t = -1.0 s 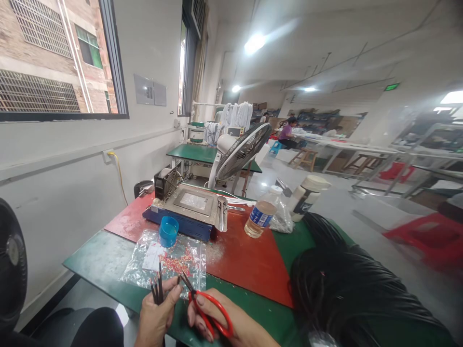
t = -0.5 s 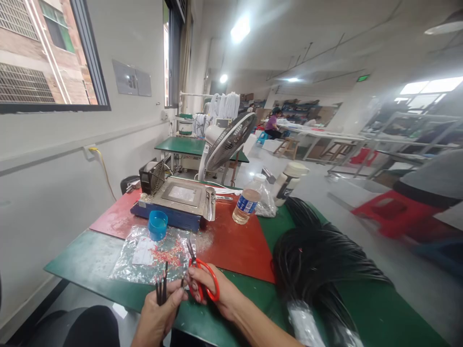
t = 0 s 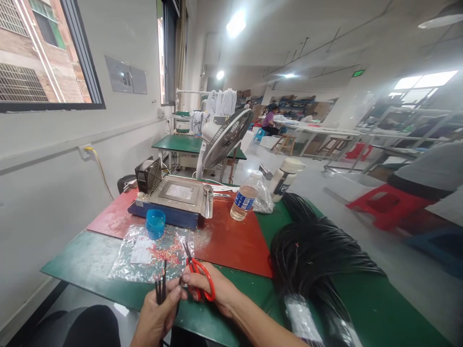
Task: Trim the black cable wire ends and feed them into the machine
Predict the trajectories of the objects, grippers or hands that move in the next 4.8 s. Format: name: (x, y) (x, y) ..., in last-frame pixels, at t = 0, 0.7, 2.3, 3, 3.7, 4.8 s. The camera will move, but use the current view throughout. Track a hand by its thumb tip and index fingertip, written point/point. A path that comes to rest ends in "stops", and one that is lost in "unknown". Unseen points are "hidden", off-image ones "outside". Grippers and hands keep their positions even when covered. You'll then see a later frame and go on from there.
red-handled scissors: (197, 275) (178, 304) (168, 226) (196, 193) stops
small bunch of black cables: (161, 288) (135, 288) hidden (119, 286) stops
single black cable: (180, 291) (157, 311) (186, 273) (208, 252) (209, 255) (208, 261)
left hand: (182, 285)/(185, 288) (150, 278)/(160, 288) unknown
right hand: (183, 277)/(187, 286) (160, 316)/(166, 322) (169, 223)/(171, 226) (197, 192)/(198, 194) stops

